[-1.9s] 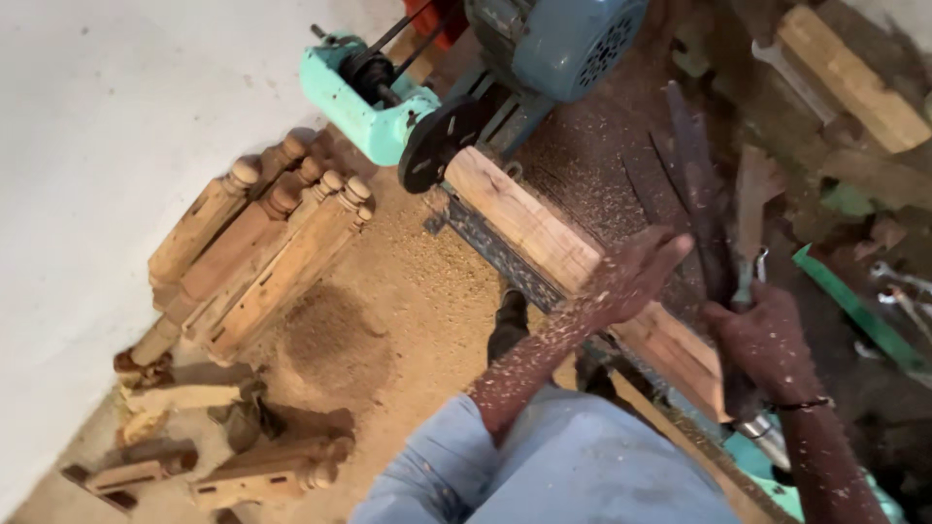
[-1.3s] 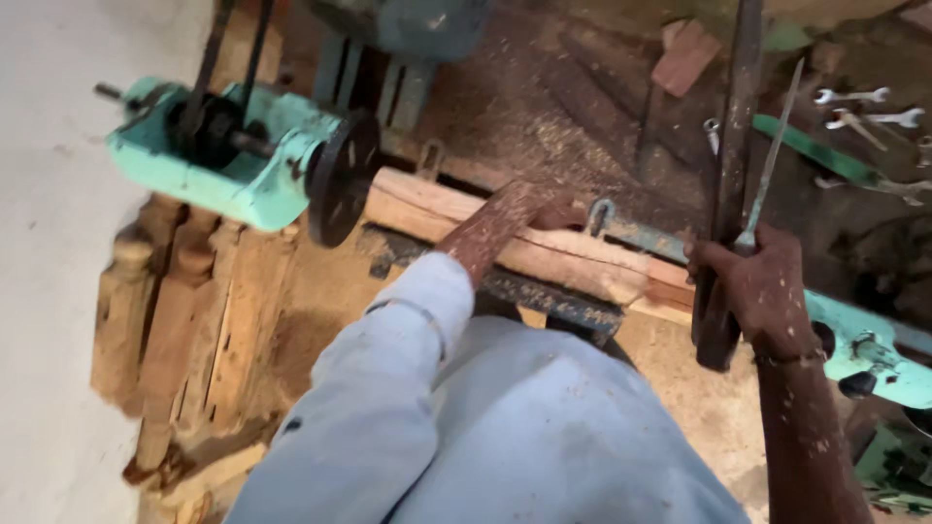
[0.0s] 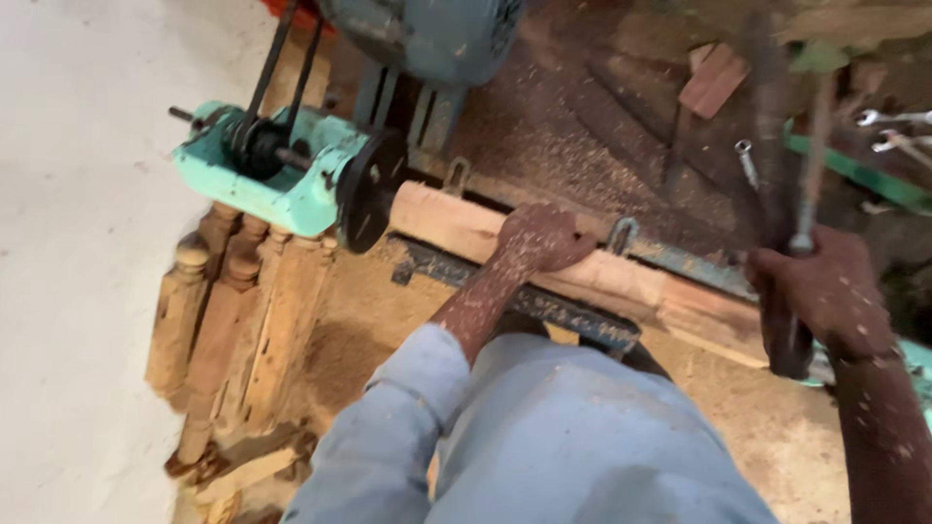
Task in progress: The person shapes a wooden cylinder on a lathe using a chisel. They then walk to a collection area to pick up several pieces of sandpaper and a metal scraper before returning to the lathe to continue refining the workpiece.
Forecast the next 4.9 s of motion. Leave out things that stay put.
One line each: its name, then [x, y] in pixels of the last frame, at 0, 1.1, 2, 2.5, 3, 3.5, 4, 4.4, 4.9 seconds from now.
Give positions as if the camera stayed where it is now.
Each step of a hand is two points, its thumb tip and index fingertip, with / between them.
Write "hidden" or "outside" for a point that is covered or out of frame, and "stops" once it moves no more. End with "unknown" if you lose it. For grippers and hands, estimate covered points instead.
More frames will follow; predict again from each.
bunch of long chisels: [783, 204] [634, 128] stops
rough wooden cylinder workpiece: [575, 269] [571, 275] [576, 274] [576, 274] [572, 280] [580, 282] [579, 280] [587, 276] [593, 279]
locking lever with black knob: [906, 423] [906, 423] [906, 423] [893, 422] [882, 422] [923, 409] outside outside outside
left hand: [590, 238]/[564, 233] [586, 239]/[550, 232] [670, 287]/[639, 264] [655, 338]/[697, 279] [710, 370]/[740, 303] [713, 369]/[742, 303] [727, 369]/[749, 315] [744, 377]/[758, 305] [781, 382]/[772, 333]
right hand: [756, 259]/[770, 259] [640, 156]/[655, 147] [866, 322]/[879, 318] [906, 368]/[917, 408] outside/[899, 411] [916, 386]/outside outside outside outside

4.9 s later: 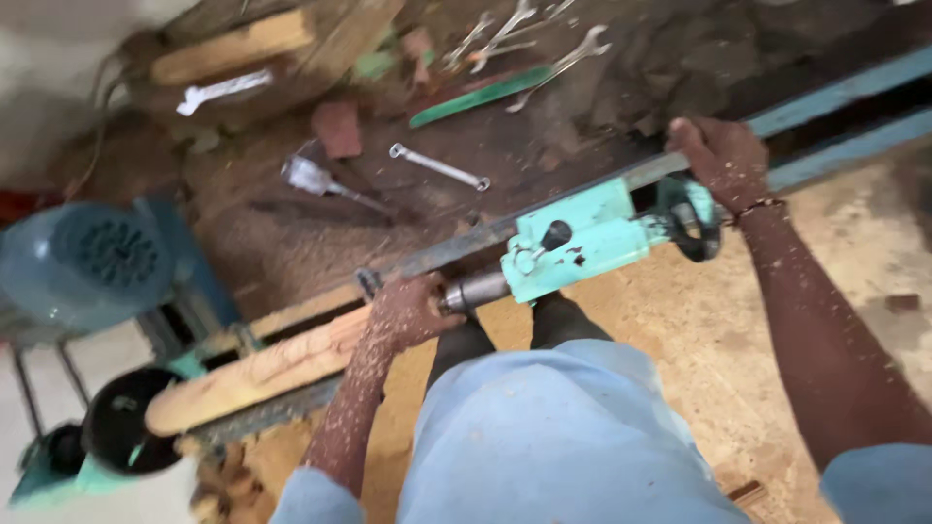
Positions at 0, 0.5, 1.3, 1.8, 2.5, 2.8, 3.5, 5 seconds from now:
locking lever with black knob: [550, 240] [550, 240] [550, 240] [550, 240] [550, 240] [550, 240] [547, 234] [509, 283]
left hand: [462, 322]/[444, 287] [458, 334]/[442, 285] [454, 324]/[436, 288] [459, 331]/[437, 290] [530, 310]/[519, 242] [572, 279]/[548, 216] [552, 249]/[539, 230] [424, 352]/[403, 297]
right hand: [676, 132]/[681, 141] [739, 137]/[721, 153] [733, 167]/[717, 170] [774, 218]/[757, 235] [779, 205]/[777, 224] [767, 200]/[728, 202] [688, 190]/[672, 170] [517, 274]/[559, 281]

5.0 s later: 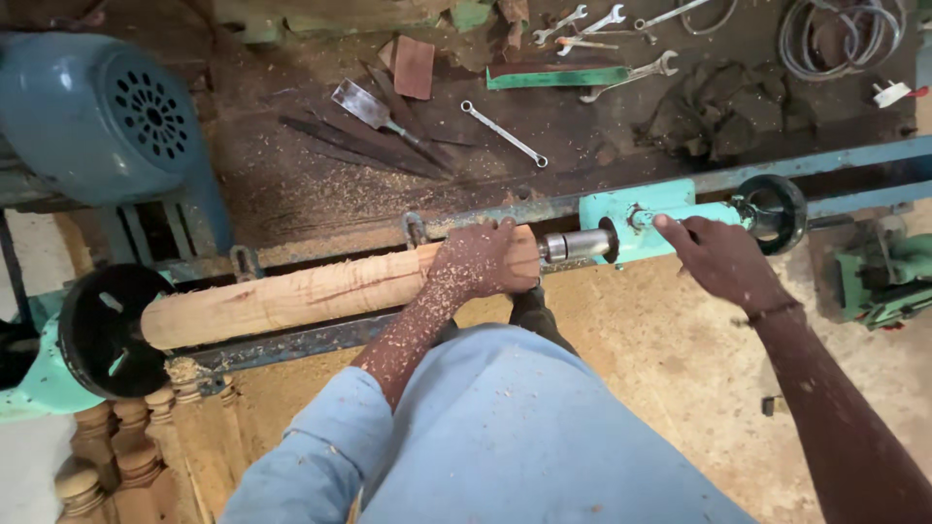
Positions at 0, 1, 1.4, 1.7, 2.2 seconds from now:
locking lever with black knob: [663, 223] [632, 243] [627, 245] [628, 251] [634, 251]
left hand: [527, 287]/[502, 233] [494, 298]/[490, 225] [497, 294]/[489, 230] [498, 294]/[481, 255] [441, 250]/[395, 230]
right hand: [659, 220]/[672, 241] [646, 214]/[650, 203] [648, 203]/[647, 201] [627, 220]/[634, 208] [498, 142]/[501, 144]

